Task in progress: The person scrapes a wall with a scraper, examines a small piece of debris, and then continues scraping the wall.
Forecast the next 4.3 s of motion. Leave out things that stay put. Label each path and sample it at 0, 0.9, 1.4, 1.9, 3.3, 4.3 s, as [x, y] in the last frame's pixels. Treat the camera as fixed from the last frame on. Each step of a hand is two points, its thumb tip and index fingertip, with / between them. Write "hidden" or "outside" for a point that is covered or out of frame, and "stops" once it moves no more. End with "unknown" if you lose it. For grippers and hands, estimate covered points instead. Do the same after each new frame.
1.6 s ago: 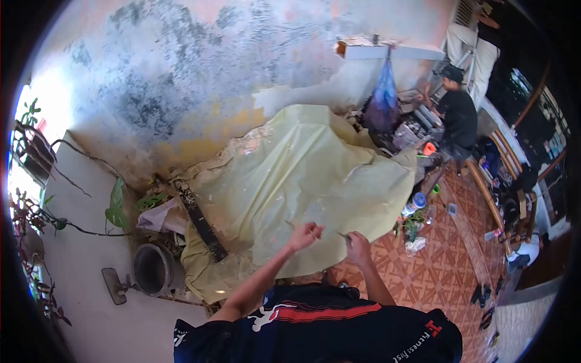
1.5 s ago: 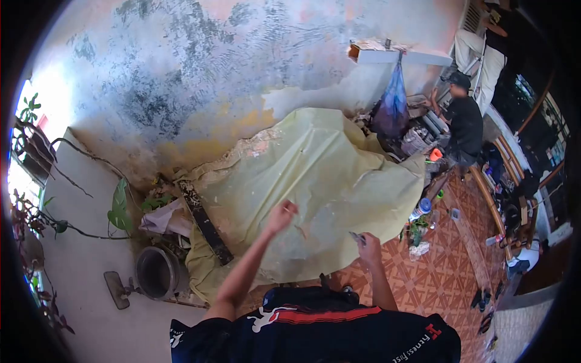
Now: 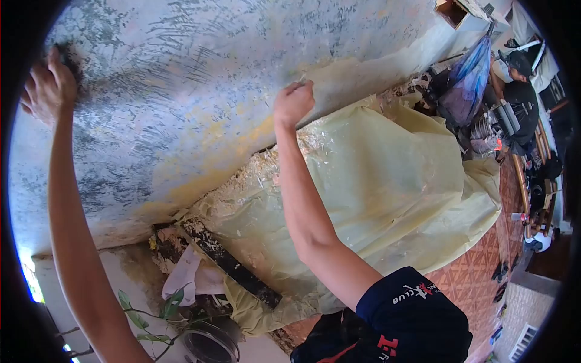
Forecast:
flat metal scraper blade: [299, 83] [306, 79] [301, 79] [301, 81] [288, 92] [292, 91]
right hand: [297, 84]/[299, 85] [311, 77]/[311, 78] [301, 78]/[300, 81] [297, 83]/[298, 85] [284, 94]/[284, 94] [285, 101]/[283, 101]

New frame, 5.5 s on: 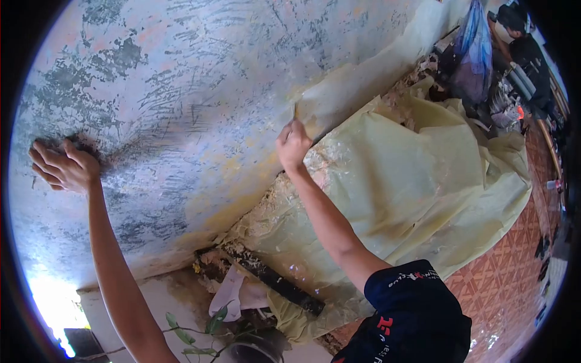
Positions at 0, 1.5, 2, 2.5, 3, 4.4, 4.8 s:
right hand: [292, 124]/[291, 125] [305, 106]/[304, 110] [290, 113]/[287, 117] [291, 111]/[289, 115] [295, 109]/[292, 113] [293, 116]/[291, 119] [298, 116]/[295, 120]

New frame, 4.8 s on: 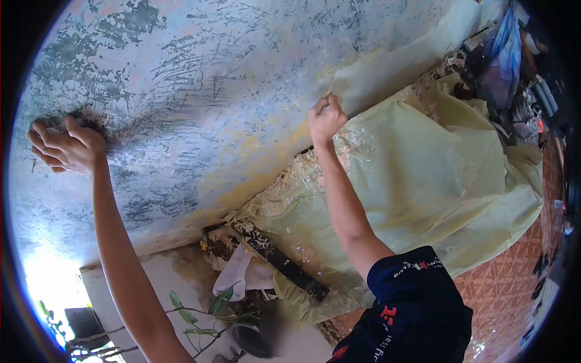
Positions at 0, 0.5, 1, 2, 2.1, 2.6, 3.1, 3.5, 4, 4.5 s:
flat metal scraper blade: [328, 96] [327, 92] [329, 88] [362, 166] [365, 222] [471, 321] outside outside outside outside
left hand: [70, 108]/[37, 116] [70, 110]/[37, 119] [71, 109]/[37, 120] [63, 119]/[29, 125] unknown
right hand: [328, 98]/[325, 102] [324, 96]/[321, 99] [325, 94]/[323, 97] [365, 165]/[367, 173] [369, 222]/[377, 230] [480, 317]/[477, 315] outside outside outside outside

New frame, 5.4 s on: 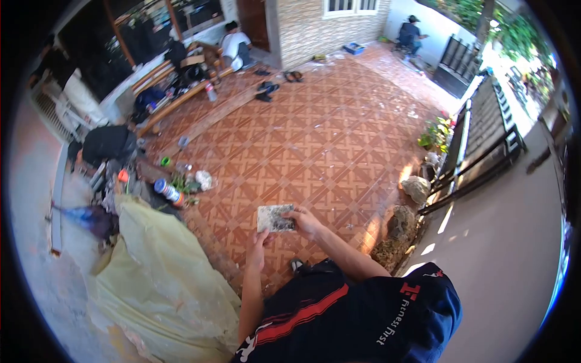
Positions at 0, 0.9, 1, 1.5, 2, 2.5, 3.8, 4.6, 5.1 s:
flat metal scraper blade: [276, 218] [287, 221] [285, 223] [276, 223] [274, 221] [282, 209] [200, 217] [143, 183] [145, 159]
left hand: [266, 230]/[268, 228] [275, 230]/[274, 231] [272, 231]/[271, 231] [263, 232]/[263, 233] [260, 230]/[261, 231] [236, 160]/[238, 156] [168, 233]/[170, 231] [128, 207]/[130, 211] [129, 185]/[136, 181]
right hand: [283, 214]/[279, 211] [294, 219]/[290, 216] [293, 220]/[288, 217] [284, 220]/[279, 217] [280, 218]/[276, 216] [290, 205]/[285, 202] [202, 211]/[201, 212] [144, 175]/[143, 176] [144, 152]/[143, 152]

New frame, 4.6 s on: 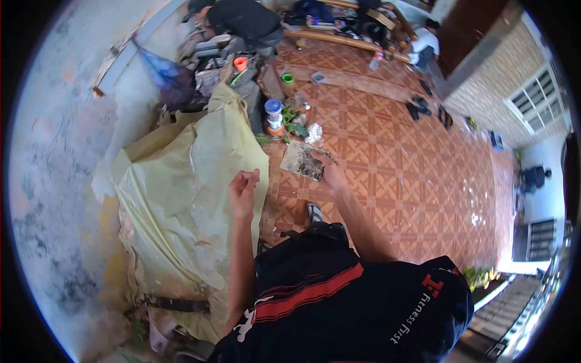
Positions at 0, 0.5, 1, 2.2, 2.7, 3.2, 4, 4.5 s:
flat metal scraper blade: [304, 161] [322, 123] [317, 135] [193, 226] [205, 215] [204, 209] [256, 230] [320, 250]
left hand: [257, 172]/[256, 180] [278, 138]/[290, 139] [269, 154]/[275, 152] [145, 264]/[149, 262] [141, 242]/[145, 240] [148, 241]/[152, 238] [183, 256]/[188, 263] [221, 298]/[236, 297]
right hand: [314, 153]/[309, 150] [329, 113]/[325, 109] [319, 124]/[314, 117] [190, 217]/[191, 215] [202, 206]/[203, 201] [201, 210]/[200, 199] [253, 231]/[250, 220] [321, 249]/[316, 241]

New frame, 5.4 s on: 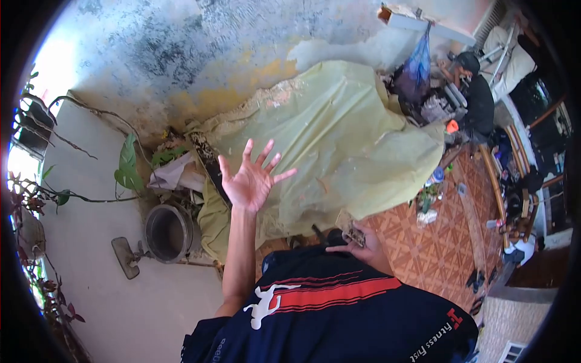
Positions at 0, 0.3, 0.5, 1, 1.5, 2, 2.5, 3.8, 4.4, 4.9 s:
flat metal scraper blade: [350, 230] [365, 177] [390, 136] [365, 131] [365, 133] [350, 180] [341, 190] [388, 62] [301, 39] [303, 37]
left hand: [221, 156]/[255, 141] [216, 146]/[247, 127] [239, 138]/[267, 120] [297, 126]/[322, 114] [263, 137]/[291, 122] [232, 139]/[253, 128] [223, 142]/[243, 131] outside [222, 2]/outside [233, 2]/outside
right hand: [356, 223]/[348, 218] [370, 172]/[362, 164] [395, 131]/[389, 121] [373, 124]/[358, 118] [373, 129]/[361, 120] [353, 174]/[340, 175] [345, 184]/[334, 185] [389, 64]/[388, 61] [307, 41]/[306, 40] [306, 38]/[307, 39]

